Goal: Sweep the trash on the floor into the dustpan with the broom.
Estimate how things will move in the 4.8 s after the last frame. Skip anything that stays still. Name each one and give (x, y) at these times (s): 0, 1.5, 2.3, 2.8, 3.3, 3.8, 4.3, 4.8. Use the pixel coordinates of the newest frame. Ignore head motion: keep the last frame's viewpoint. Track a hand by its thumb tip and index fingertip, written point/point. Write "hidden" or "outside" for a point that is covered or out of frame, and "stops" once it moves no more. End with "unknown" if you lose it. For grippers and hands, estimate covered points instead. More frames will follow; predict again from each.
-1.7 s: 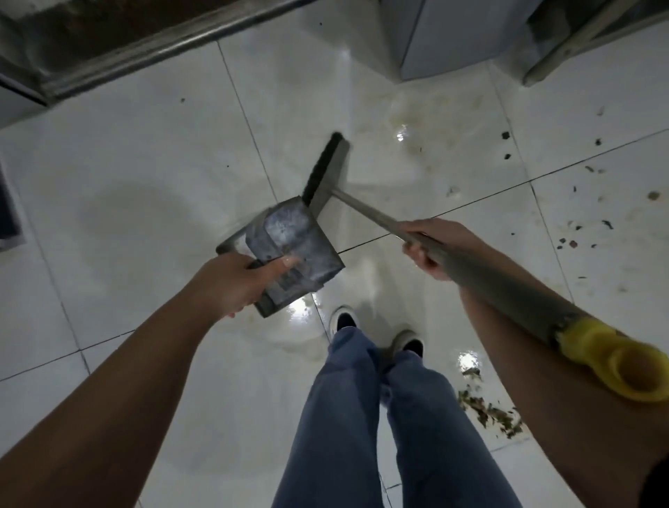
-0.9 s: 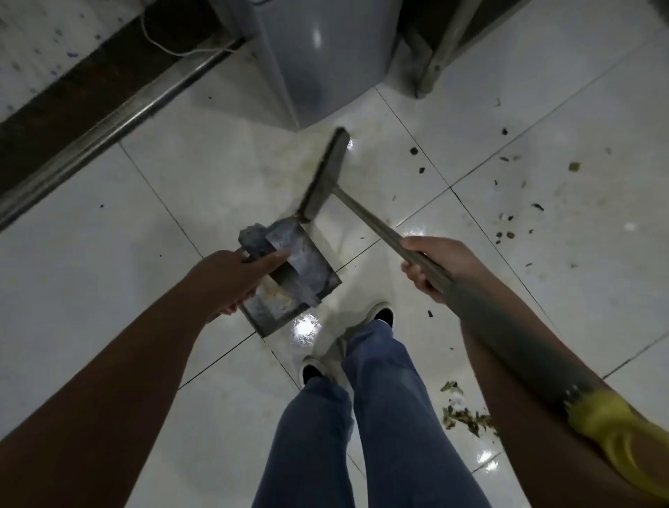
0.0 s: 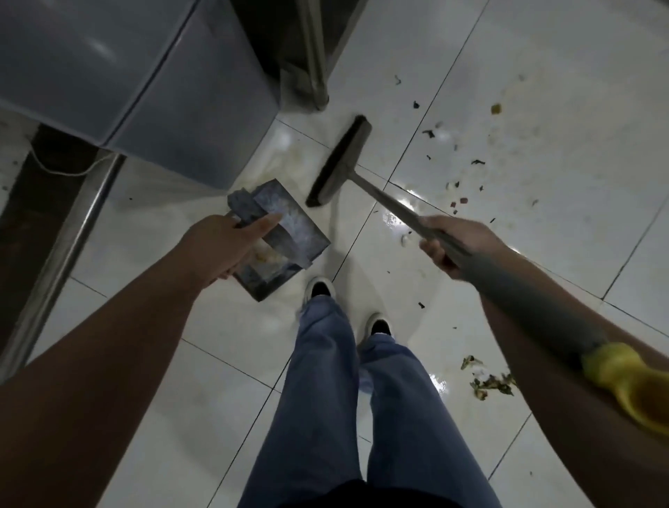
grey broom with yellow handle loop: (408, 217) (611, 217) (628, 190) (582, 75) (608, 136) (630, 183) (571, 272) outside
grey metal dustpan: (278, 240) (456, 83) (527, 37) (533, 29) (513, 42) (529, 68) (561, 97) (613, 122)
left hand: (281, 215)/(244, 255) (490, 12)/(399, 66) (563, 9)/(497, 18) outside/(489, 5) (538, 21)/(476, 27) (560, 42)/(502, 31) (601, 85)/(546, 68) (649, 118)/(595, 96)
right hand: (417, 220)/(422, 229) (628, 239)/(624, 249) (636, 216)/(631, 217) (579, 96)/(576, 98) (616, 154)/(608, 177) (631, 219)/(632, 251) (551, 326)/(563, 325) outside

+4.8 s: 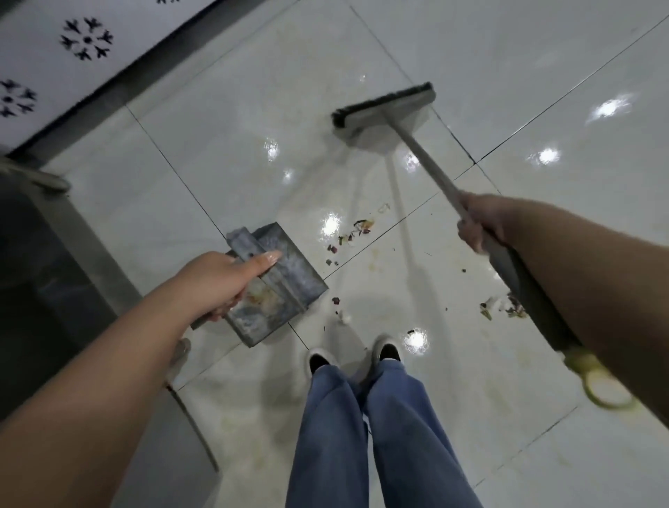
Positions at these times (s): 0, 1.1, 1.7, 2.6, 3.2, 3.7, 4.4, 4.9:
grey broom with yellow handle loop: (444, 184) (435, 292) (390, 378) (604, 361) (487, 316) (574, 362) (570, 373) outside
grey metal dustpan: (272, 284) (295, 453) outside (405, 501) (342, 430) (346, 349) (359, 383) (491, 413)
left hand: (282, 252)/(239, 294) (289, 388)/(251, 453) (262, 494)/outside (367, 462)/outside (344, 401)/(308, 462) (357, 334)/(313, 378) (378, 365)/(312, 392) (492, 404)/(441, 461)
right hand: (457, 199)/(456, 214) (466, 291)/(501, 287) (425, 389)/(475, 407) (661, 366)/outside (512, 315)/(564, 344) (615, 396)/(668, 453) (614, 399)/(668, 451) outside

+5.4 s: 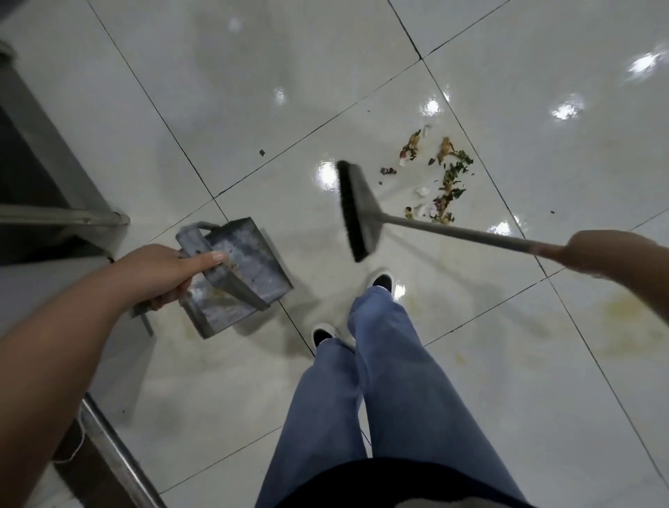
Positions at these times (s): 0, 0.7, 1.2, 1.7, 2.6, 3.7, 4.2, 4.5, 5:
grey broom with yellow handle loop: (481, 237) (458, 234) (600, 195) (575, 174) (611, 216) (514, 152) (454, 182) (409, 159) (422, 136)
grey metal dustpan: (234, 277) (286, 279) (387, 217) (394, 142) (465, 38) outside outside outside (470, 2)
left hand: (230, 252)/(182, 290) (285, 274)/(244, 308) (388, 203)/(343, 234) (412, 118)/(341, 148) (479, 33)/(429, 21) outside outside outside outside
right hand: (524, 242)/(578, 270) (494, 245)/(524, 270) (633, 222)/outside (575, 191)/(592, 217) (614, 249)/(613, 253) (487, 157)/(501, 147) (431, 188)/(440, 177) (392, 160)/(393, 154) (411, 138)/(418, 131)

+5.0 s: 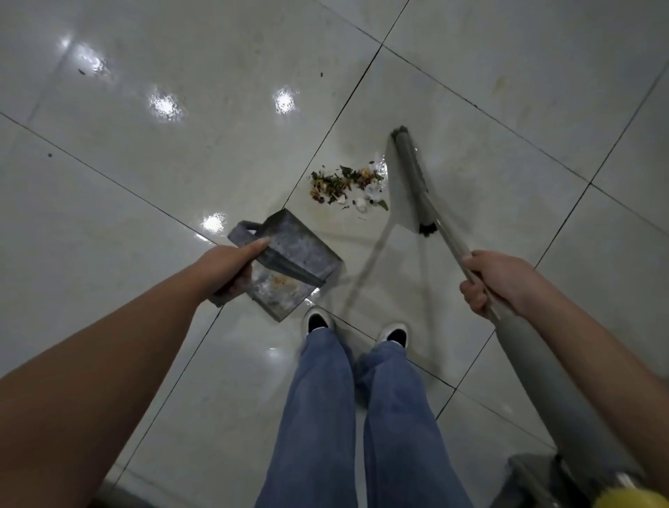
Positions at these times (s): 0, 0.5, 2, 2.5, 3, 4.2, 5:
grey broom with yellow handle loop: (458, 251) (397, 283) (344, 377) (342, 310) (323, 432) (352, 440) outside
grey metal dustpan: (286, 263) (268, 266) (265, 382) (242, 423) (245, 455) (238, 498) (196, 504)
pile of food scraps: (347, 186) (328, 190) (284, 333) (264, 334) (286, 365) (264, 378) (252, 400)
left hand: (269, 238)/(246, 273) (261, 252)/(245, 290) (225, 355)/(237, 396) (203, 406)/(214, 452) (212, 438)/(228, 476) (211, 497)/outside (176, 482)/outside
right hand: (456, 260)/(467, 260) (404, 309)/(398, 298) (373, 401)/(362, 384) (361, 325)/(348, 305) (343, 451)/(332, 433) (375, 467)/(351, 429) outside

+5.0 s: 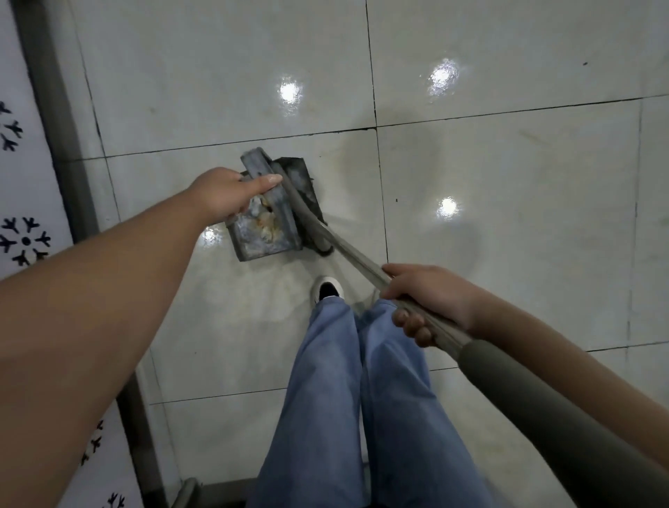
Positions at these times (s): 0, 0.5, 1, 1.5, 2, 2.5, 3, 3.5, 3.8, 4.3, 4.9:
grey broom with yellow handle loop: (371, 271) (496, 280) (389, 286) (456, 299) (468, 287) (357, 307) (414, 278) (344, 347) (380, 335) (528, 308) (491, 347)
grey metal dustpan: (272, 212) (273, 230) (275, 256) (264, 274) (273, 283) (260, 289) (249, 297) (237, 305) (240, 305) (283, 270) (362, 240)
pile of food scraps: (266, 222) (263, 218) (266, 248) (259, 276) (261, 289) (250, 299) (238, 301) (235, 328) (231, 313) (278, 273) (352, 253)
left hand: (282, 176)/(246, 205) (249, 211)/(221, 254) (250, 245)/(236, 290) (244, 267)/(227, 311) (253, 270)/(237, 310) (226, 273)/(216, 313) (211, 299)/(208, 342) (206, 304)/(204, 346) (205, 311)/(199, 353) (271, 275)/(249, 313) (385, 231)/(343, 250)
right hand: (387, 298)/(369, 287) (529, 314)/(505, 279) (411, 334)/(391, 296) (503, 342)/(479, 305) (477, 304)/(482, 293) (370, 331)/(356, 318) (445, 307)/(422, 275) (386, 376)/(349, 360) (426, 366)/(394, 337) (555, 353)/(534, 311) (516, 395)/(484, 360)

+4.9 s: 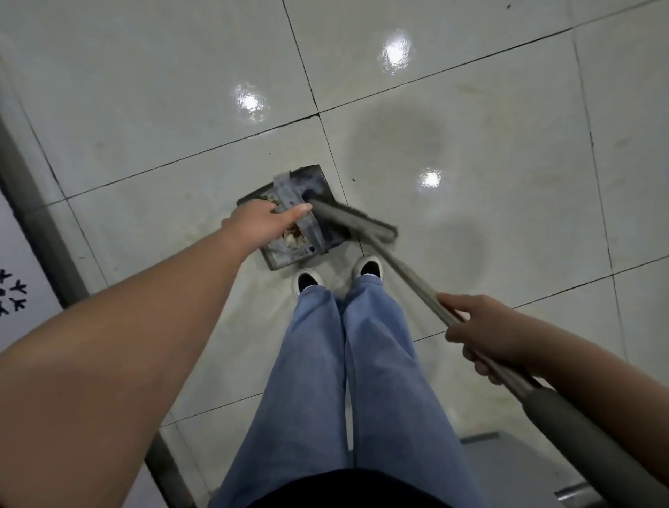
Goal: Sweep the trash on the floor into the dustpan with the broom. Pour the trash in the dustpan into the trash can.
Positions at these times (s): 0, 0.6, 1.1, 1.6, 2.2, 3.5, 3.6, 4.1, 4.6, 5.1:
grey broom with yellow handle loop: (423, 290) (564, 276) outside outside outside hidden hidden hidden hidden hidden
grey metal dustpan: (293, 218) (270, 224) (327, 99) outside hidden hidden hidden hidden hidden hidden
pile of food scraps: (286, 233) (259, 242) (311, 121) outside outside hidden hidden hidden hidden hidden
left hand: (310, 205)/(280, 232) (257, 176)/(238, 232) outside/(215, 21) unknown
right hand: (450, 329)/(420, 304) (617, 324)/(591, 281) outside outside outside unknown

